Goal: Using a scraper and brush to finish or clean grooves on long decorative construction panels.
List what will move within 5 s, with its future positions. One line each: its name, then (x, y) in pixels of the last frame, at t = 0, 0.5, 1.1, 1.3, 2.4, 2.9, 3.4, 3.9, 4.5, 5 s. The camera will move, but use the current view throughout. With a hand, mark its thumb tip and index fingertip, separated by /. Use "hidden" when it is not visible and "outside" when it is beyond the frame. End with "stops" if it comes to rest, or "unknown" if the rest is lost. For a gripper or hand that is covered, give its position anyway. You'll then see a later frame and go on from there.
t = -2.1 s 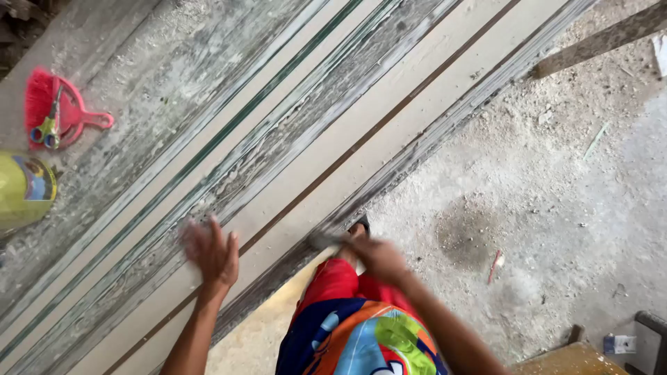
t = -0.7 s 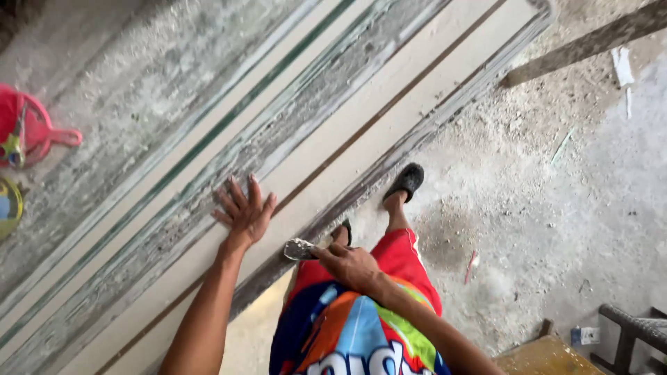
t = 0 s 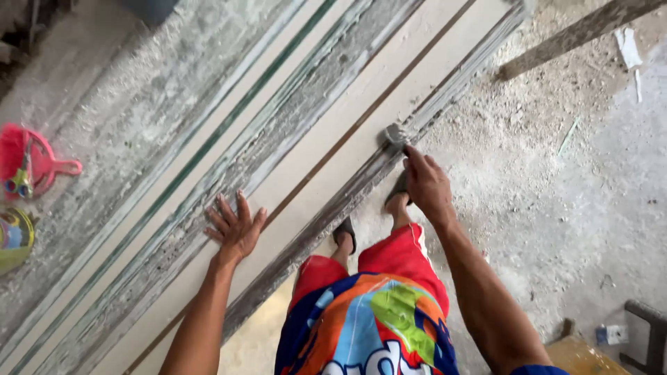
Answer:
metal scraper with dark handle: (399, 140) (438, 97) (386, 150) (354, 192) (336, 228) (465, 112) (465, 70) (524, 13) (518, 31) (495, 46)
left hand: (265, 209)/(237, 189) (267, 198)/(238, 183) (309, 155)/(280, 141) (309, 157)/(282, 145) (311, 157)/(281, 140) (312, 160)/(283, 142) (313, 158)/(283, 143) (353, 111)/(315, 102) (353, 113)/(318, 105) (351, 117)/(316, 109)
right hand: (378, 202)/(371, 193) (437, 124)/(434, 111) (405, 171)/(401, 163) (384, 207)/(380, 204) (324, 241)/(335, 227) (453, 138)/(461, 124) (463, 97)/(458, 84) (516, 51)/(507, 36) (517, 56)/(514, 49) (507, 64)/(497, 67)

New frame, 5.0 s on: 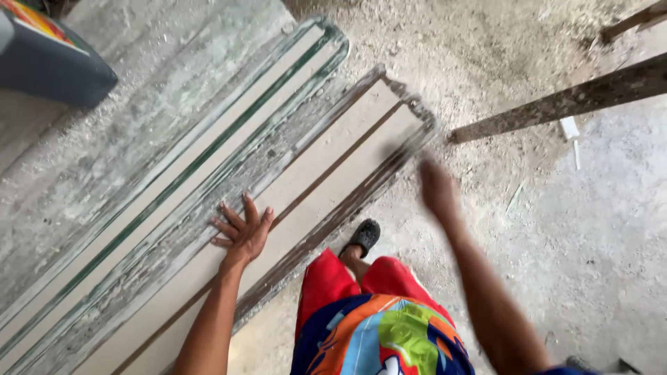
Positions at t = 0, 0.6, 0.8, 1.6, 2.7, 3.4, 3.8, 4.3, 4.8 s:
metal scraper with dark handle: (415, 149) (352, 204) (391, 166) (492, 117) (484, 150) (421, 158) (330, 237) (379, 187) (414, 150)
right hand: (423, 168)/(417, 167) (378, 222)/(370, 217) (411, 184)/(406, 175) (496, 128)/(488, 120) (474, 162)/(470, 157) (420, 175)/(418, 169) (359, 248)/(351, 238) (400, 187)/(392, 176) (425, 163)/(422, 150)

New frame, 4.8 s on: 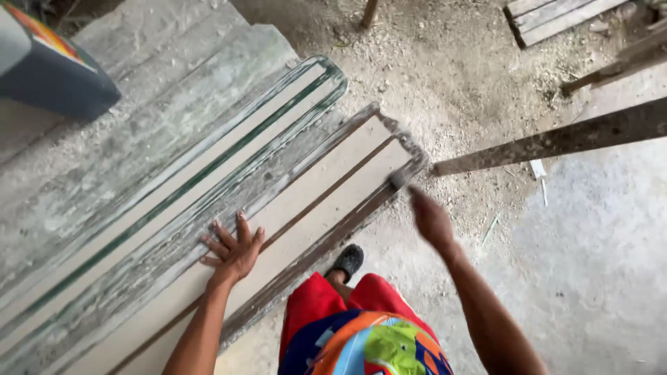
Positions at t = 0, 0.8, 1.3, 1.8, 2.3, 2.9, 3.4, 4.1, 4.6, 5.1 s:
metal scraper with dark handle: (402, 182) (425, 160) (435, 152) (404, 122) (407, 122) (410, 116) (408, 132) (394, 121) (405, 131) (390, 100)
left hand: (263, 228)/(237, 212) (290, 219)/(257, 210) (362, 170)/(335, 159) (366, 167)/(338, 157) (367, 169)/(338, 159) (365, 167)/(337, 157) (366, 168)/(339, 157) (364, 169)/(336, 157) (287, 215)/(259, 226) (274, 232)/(237, 263)
right hand: (412, 194)/(409, 182) (436, 176)/(440, 182) (450, 172)/(438, 154) (420, 133)/(411, 121) (424, 134)/(410, 121) (425, 135)/(416, 118) (420, 150)/(409, 137) (410, 136)/(398, 122) (425, 141)/(411, 128) (407, 98)/(388, 95)

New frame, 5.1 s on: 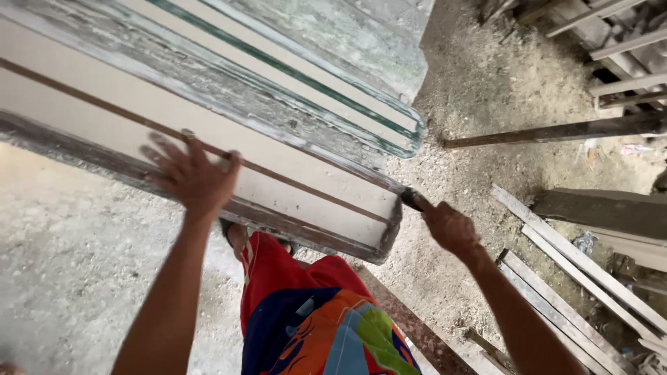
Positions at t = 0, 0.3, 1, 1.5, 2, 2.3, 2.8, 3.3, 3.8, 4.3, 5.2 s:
metal scraper with dark handle: (414, 200) (343, 165) (415, 170) (335, 157) (310, 147) (363, 170) (366, 157) (315, 138) (359, 173) (322, 160) (238, 122)
left hand: (238, 152)/(181, 129) (247, 167)/(184, 130) (246, 172)/(185, 130) (245, 175)/(186, 131) (245, 178)/(183, 129) (246, 177)/(187, 129) (246, 173)/(188, 128) (247, 174)/(187, 127) (245, 176)/(187, 130) stops
right hand: (423, 214)/(417, 196) (358, 175)/(350, 161) (428, 186)/(414, 169) (358, 174)/(343, 156) (331, 162)/(319, 146) (377, 182)/(366, 163) (364, 158)/(358, 148) (323, 141)/(330, 152) (373, 185)/(365, 170) (331, 170)/(324, 155) (250, 133)/(248, 119)

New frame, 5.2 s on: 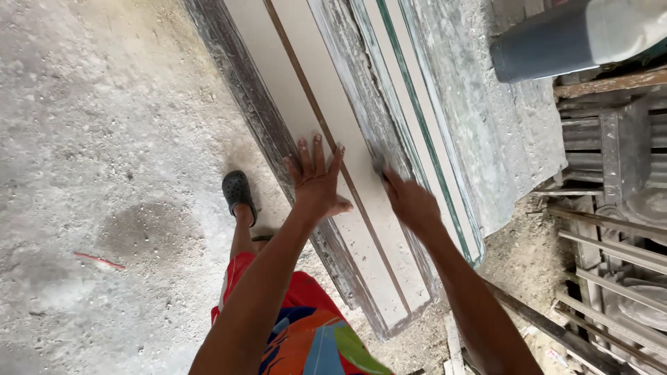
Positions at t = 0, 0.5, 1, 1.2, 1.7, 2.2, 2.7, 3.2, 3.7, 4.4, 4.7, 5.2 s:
metal scraper with dark handle: (380, 168) (382, 180) (372, 145) (382, 160) (375, 142) (367, 134) (357, 98) (353, 86) (342, 84) (309, 10) (331, 69) (354, 73)
left hand: (353, 211)/(339, 145) (351, 210)/(338, 147) (348, 210)/(338, 145) (349, 208)/(338, 145) (348, 210)/(337, 146) (346, 213)/(335, 147) (349, 216)/(336, 148) (350, 215)/(337, 148) (319, 93)/(320, 88) (251, 0)/outside (246, 13)/outside (250, 12)/outside
right hand: (386, 184)/(387, 170) (384, 191)/(386, 174) (376, 160)/(378, 146) (383, 174)/(387, 160) (373, 160)/(379, 147) (369, 147)/(374, 134) (358, 114)/(362, 101) (352, 98)/(357, 88) (342, 96)/(349, 86) (309, 20)/(319, 16) (330, 80)/(340, 76) (352, 84)/(353, 83)

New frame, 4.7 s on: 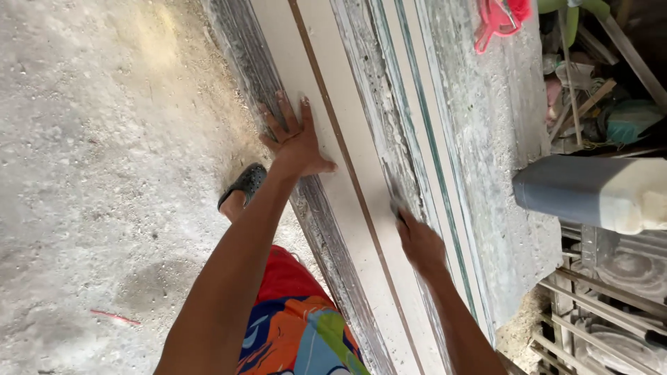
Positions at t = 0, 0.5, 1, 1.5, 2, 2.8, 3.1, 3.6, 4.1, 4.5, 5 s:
metal scraper with dark handle: (397, 208) (418, 215) (403, 182) (391, 161) (381, 120) (390, 180) (381, 143) (379, 155) (376, 136) (357, 57) (362, 46)
left hand: (336, 169)/(301, 98) (338, 167)/(302, 97) (338, 163)/(300, 93) (337, 167)/(301, 97) (337, 168)/(302, 98) (337, 168)/(303, 99) (333, 167)/(301, 100) (301, 57)/outside (306, 61)/outside stops
right hand: (399, 223)/(403, 211) (419, 229)/(414, 219) (403, 198)/(407, 184) (392, 176)/(396, 162) (381, 132)/(384, 120) (389, 192)/(396, 178) (379, 153)/(384, 141) (379, 168)/(385, 155) (378, 151)/(384, 134) (362, 68)/(366, 63) (361, 61)/(366, 55)

